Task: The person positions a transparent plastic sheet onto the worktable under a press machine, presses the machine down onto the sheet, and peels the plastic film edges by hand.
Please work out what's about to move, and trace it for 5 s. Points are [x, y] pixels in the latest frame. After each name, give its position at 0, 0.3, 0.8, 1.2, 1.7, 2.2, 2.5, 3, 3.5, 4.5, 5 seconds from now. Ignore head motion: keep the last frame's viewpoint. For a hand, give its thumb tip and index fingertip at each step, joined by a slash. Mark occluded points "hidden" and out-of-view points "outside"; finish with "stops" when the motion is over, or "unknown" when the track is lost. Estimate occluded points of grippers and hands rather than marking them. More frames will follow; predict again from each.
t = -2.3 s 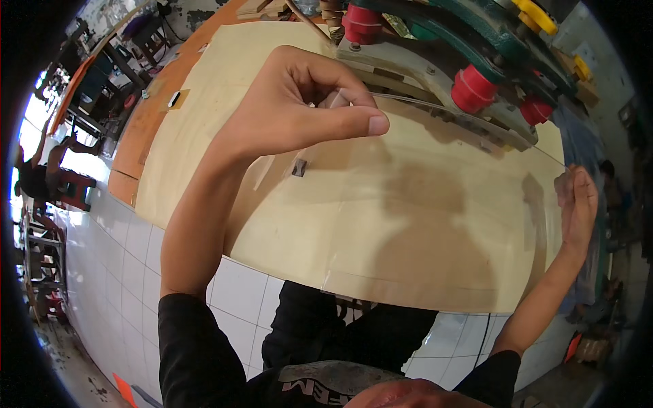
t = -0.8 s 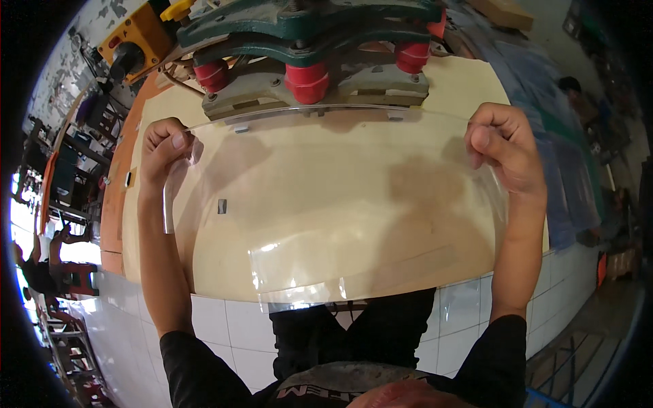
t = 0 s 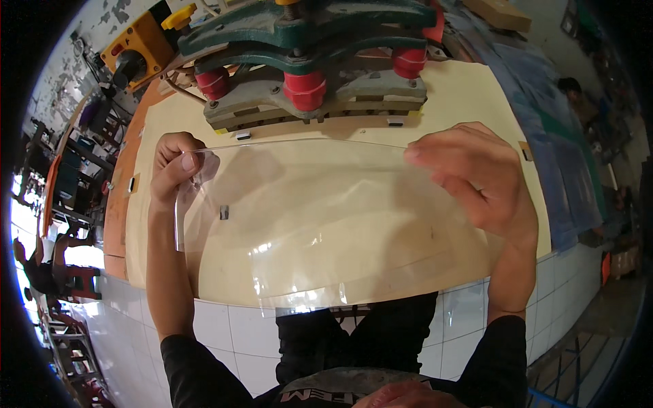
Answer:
transparent plastic sheet: [337, 219] [334, 219] [331, 217] [331, 216] [328, 203] [329, 200] [327, 200] [320, 202] [322, 199] [334, 203] [328, 205]
left hand: [189, 158]/[188, 168] [192, 160]/[189, 169] [190, 157]/[189, 168] [188, 158]/[187, 168] [172, 146]/[174, 157] [184, 138]/[181, 155] [184, 138]/[182, 156] [194, 136]/[201, 146] [202, 134]/[207, 145] [199, 134]/[201, 146] [201, 129]/[203, 145]
right hand: [441, 174]/[420, 153] [442, 171]/[405, 154] [446, 162]/[408, 135] [437, 159]/[422, 124] [463, 140]/[465, 139] [469, 129]/[466, 130] [473, 125]/[467, 126] [476, 116]/[468, 117] [471, 116]/[464, 115] [463, 121]/[467, 114] [465, 112]/[462, 109]

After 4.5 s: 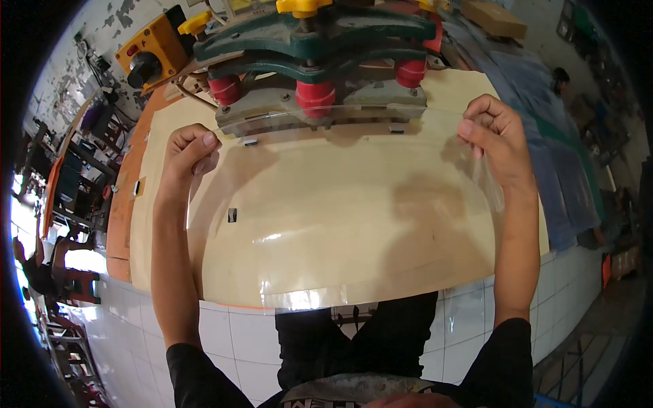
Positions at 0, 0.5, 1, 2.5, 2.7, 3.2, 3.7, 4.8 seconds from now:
left hand: [210, 136]/[212, 148] [213, 131]/[214, 147] [214, 133]/[216, 145] [200, 146]/[207, 161] stops
right hand: [462, 126]/[466, 120] [464, 117]/[461, 115] [468, 115]/[466, 121] [476, 118]/[473, 122] stops

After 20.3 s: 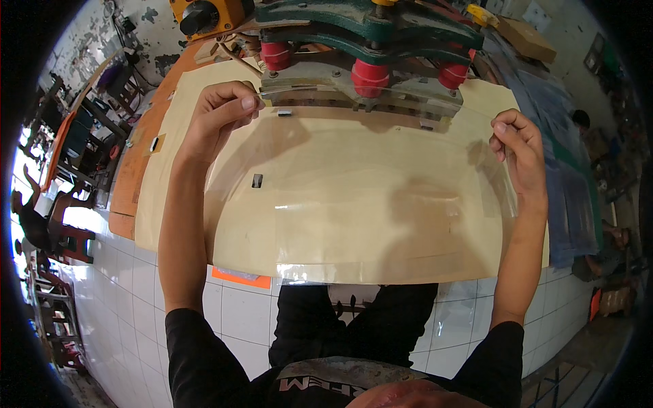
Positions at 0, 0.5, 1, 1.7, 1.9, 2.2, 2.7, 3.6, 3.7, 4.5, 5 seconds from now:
transparent plastic sheet: [366, 189] [366, 188] [367, 188] [364, 193] [364, 197] [364, 193] [334, 212] [308, 198] [307, 200] [305, 204] [315, 212]
left hand: [248, 104]/[251, 109] [247, 103]/[250, 109] [252, 101]/[255, 109] [259, 108]/[260, 110] [255, 119]/[254, 122] [271, 120]/[269, 122] [272, 138]/[270, 137] [271, 149]/[271, 135] [271, 150]/[271, 136] [269, 150]/[271, 138] [285, 171]/[286, 160]

